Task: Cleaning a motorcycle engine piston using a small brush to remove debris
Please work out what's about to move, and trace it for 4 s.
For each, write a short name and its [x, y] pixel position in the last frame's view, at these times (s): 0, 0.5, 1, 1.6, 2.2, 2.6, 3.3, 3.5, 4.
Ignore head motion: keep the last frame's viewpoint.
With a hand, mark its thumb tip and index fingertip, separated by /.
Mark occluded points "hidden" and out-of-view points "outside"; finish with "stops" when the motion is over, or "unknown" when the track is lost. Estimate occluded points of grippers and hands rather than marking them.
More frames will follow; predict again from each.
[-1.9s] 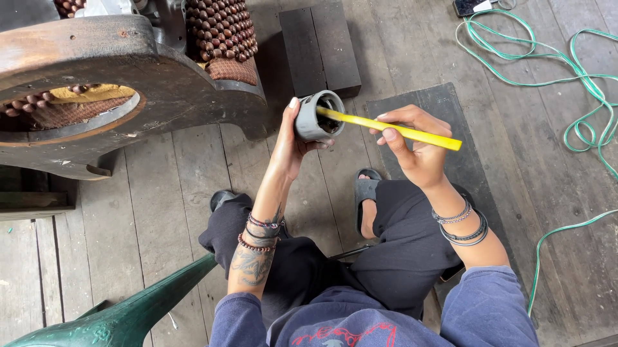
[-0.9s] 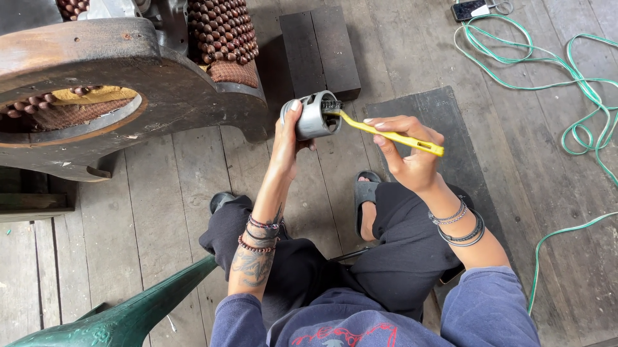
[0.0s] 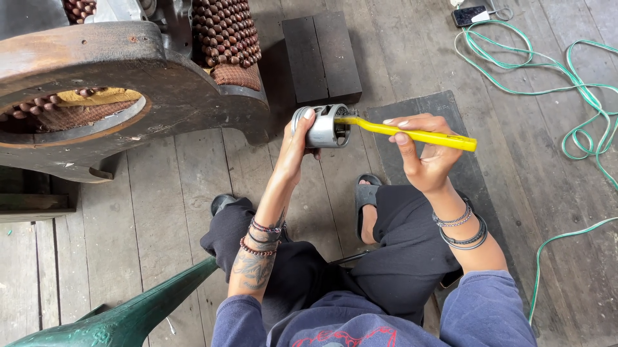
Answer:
yellow-handled wire brush: [405, 133] [406, 135] [407, 132] [403, 132] [399, 134] [393, 135] [386, 136] [399, 132] [403, 132]
left hand: [312, 104]/[309, 113] [315, 106]/[310, 115] [320, 107]/[313, 116] [315, 107]/[314, 116] [319, 111]/[319, 120] [320, 112]/[323, 124] [324, 112]/[323, 121] [325, 114]/[328, 125] [327, 117]/[329, 127]
right hand: [395, 129]/[399, 129] [394, 131]/[396, 130] [397, 127]/[399, 127] [395, 127]/[397, 128] [385, 131]/[390, 130] [380, 132]/[386, 132] [372, 136]/[377, 132] [388, 129]/[393, 129] [392, 127]/[396, 129]

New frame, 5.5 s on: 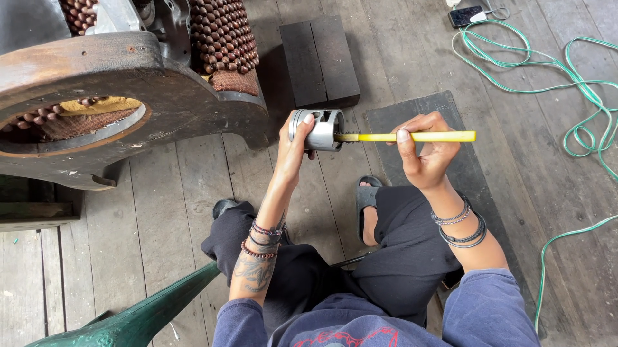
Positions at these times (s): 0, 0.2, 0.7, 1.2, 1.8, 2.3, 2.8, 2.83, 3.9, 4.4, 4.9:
silver metal piston: [317, 130] [317, 129] [317, 129] [317, 129] [318, 129] [318, 131] [320, 133] [320, 133] [329, 143] [331, 142] [333, 148]
yellow-handled wire brush: [405, 137] [406, 136] [404, 129] [403, 132] [403, 132] [400, 136] [402, 143] [403, 143] [395, 154] [398, 158] [403, 160]
left hand: [312, 114]/[316, 123] [312, 114]/[315, 122] [312, 114]/[315, 124] [311, 114]/[315, 125] [310, 113]/[313, 126] [307, 110]/[307, 119] [306, 111]/[308, 120] [306, 111]/[308, 120] [312, 114]/[320, 127] [317, 135]/[317, 129] [316, 128]/[329, 125]
right hand: [401, 127]/[404, 135] [404, 126]/[405, 134] [403, 121]/[403, 126] [398, 124]/[400, 128] [398, 125]/[401, 129] [392, 131]/[397, 133] [390, 139]/[398, 139] [390, 139]/[399, 139] [381, 156]/[381, 155] [382, 160]/[382, 159] [387, 159]/[386, 159]

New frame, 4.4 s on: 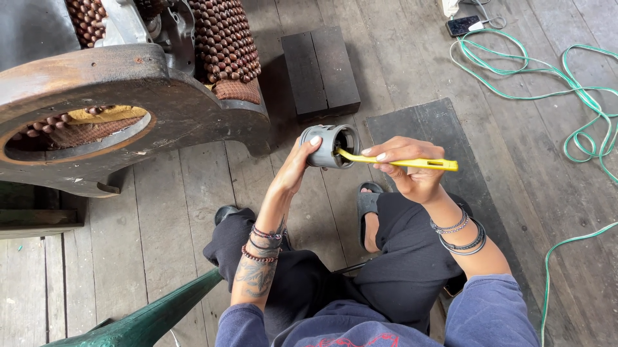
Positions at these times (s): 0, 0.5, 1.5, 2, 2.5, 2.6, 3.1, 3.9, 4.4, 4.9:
silver metal piston: [330, 147] [332, 153] [336, 153] [325, 147] [329, 148] [330, 149] [329, 150] [332, 156] [335, 153] [339, 157]
yellow-handled wire brush: [395, 161] [400, 163] [424, 153] [401, 157] [412, 157] [416, 156] [415, 156] [415, 161] [416, 166] [417, 172]
left hand: [316, 140]/[316, 134] [314, 133]/[328, 129] [328, 144]/[329, 134] [304, 132]/[324, 154] [306, 130]/[326, 157] [307, 132]/[327, 157] [306, 131]/[326, 160] [312, 136]/[329, 159] [315, 137]/[331, 156] [320, 146]/[331, 139]
right hand: [379, 163]/[380, 162] [384, 163]/[384, 162] [419, 151]/[417, 148] [393, 156]/[393, 157] [407, 156]/[407, 155] [414, 154]/[412, 153] [411, 157]/[411, 153] [397, 161]/[398, 159] [397, 165]/[395, 160] [395, 169]/[392, 164]

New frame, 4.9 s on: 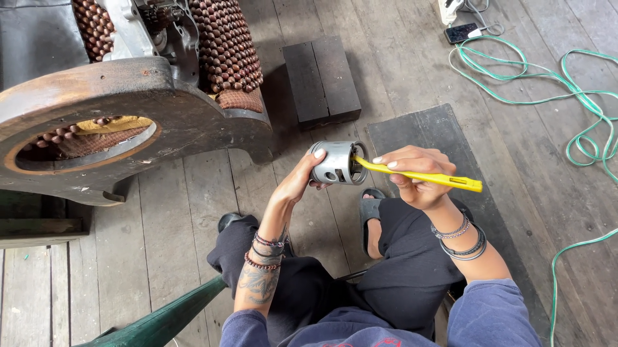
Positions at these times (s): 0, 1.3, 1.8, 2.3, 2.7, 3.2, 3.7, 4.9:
silver metal piston: [338, 162] [338, 162] [314, 145] [316, 147] [318, 217] [331, 261] [343, 278] [335, 296]
yellow-handled wire brush: [413, 174] [398, 175] [476, 131] [445, 153] [422, 261] [391, 300] [405, 321] [408, 341]
left hand: [319, 151]/[331, 145] [319, 145]/[333, 166] [286, 134]/[326, 136] [290, 155]/[331, 150] [282, 220]/[333, 215] [298, 272]/[341, 253] [337, 302]/[331, 266] [346, 320]/[324, 269]
right hand: [391, 172]/[389, 167] [373, 172]/[371, 168] [476, 129]/[474, 124] [450, 160]/[452, 142] [461, 296]/[431, 269] [401, 309]/[387, 289] [396, 332]/[399, 312] outside/[397, 330]

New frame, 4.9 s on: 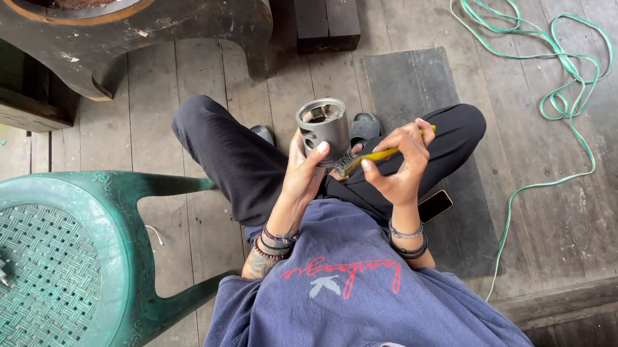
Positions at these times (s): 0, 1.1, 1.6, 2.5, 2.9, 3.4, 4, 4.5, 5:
silver metal piston: [323, 131] [333, 133] [325, 133] [321, 128] [320, 129] [326, 134] [326, 140] [328, 145] [331, 146]
yellow-handled wire brush: [385, 152] [390, 154] [390, 150] [388, 153] [391, 149] [389, 153] [381, 157] [376, 167] [387, 155]
left hand: [331, 144]/[316, 112] [327, 138]/[320, 109] [313, 134]/[308, 110] [309, 129]/[297, 107] [306, 131]/[297, 109] [314, 134]/[304, 111] [299, 131]/[325, 115] [299, 129]/[343, 119] [310, 130]/[336, 118]
right hand: [357, 156]/[376, 153] [363, 156]/[381, 153] [370, 148]/[386, 148] [360, 149]/[378, 153] [365, 145]/[383, 149] [363, 154]/[380, 152] [363, 158]/[377, 154] [359, 169]/[372, 163] [368, 155]/[380, 153]

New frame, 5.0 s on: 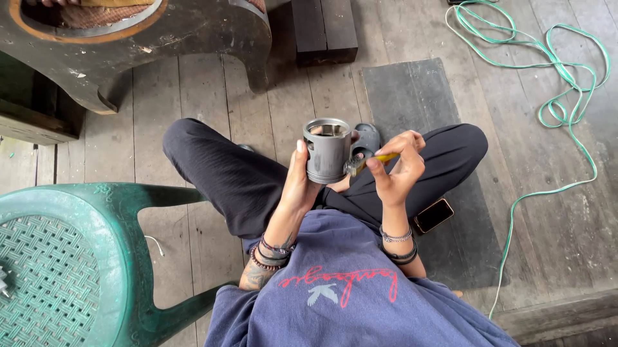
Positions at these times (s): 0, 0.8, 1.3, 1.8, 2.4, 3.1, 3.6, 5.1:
silver metal piston: [326, 150] [330, 153] [329, 152] [328, 157] [334, 163] [335, 158] [328, 143] [316, 141]
yellow-handled wire brush: [382, 158] [387, 153] [380, 160] [383, 152] [390, 154] [392, 148] [380, 150] [380, 148]
left hand: [305, 134]/[332, 122] [308, 139]/[335, 124] [304, 141]/[328, 135] [305, 141]/[325, 140] [310, 148]/[330, 142] [319, 151]/[332, 127] [322, 151]/[318, 120] [308, 144]/[304, 119]
right hand: [363, 158]/[376, 156] [370, 152]/[381, 151] [357, 162]/[374, 156] [365, 155]/[380, 150] [371, 155]/[385, 150] [376, 150]/[389, 145] [354, 149]/[376, 147] [350, 149]/[369, 148]

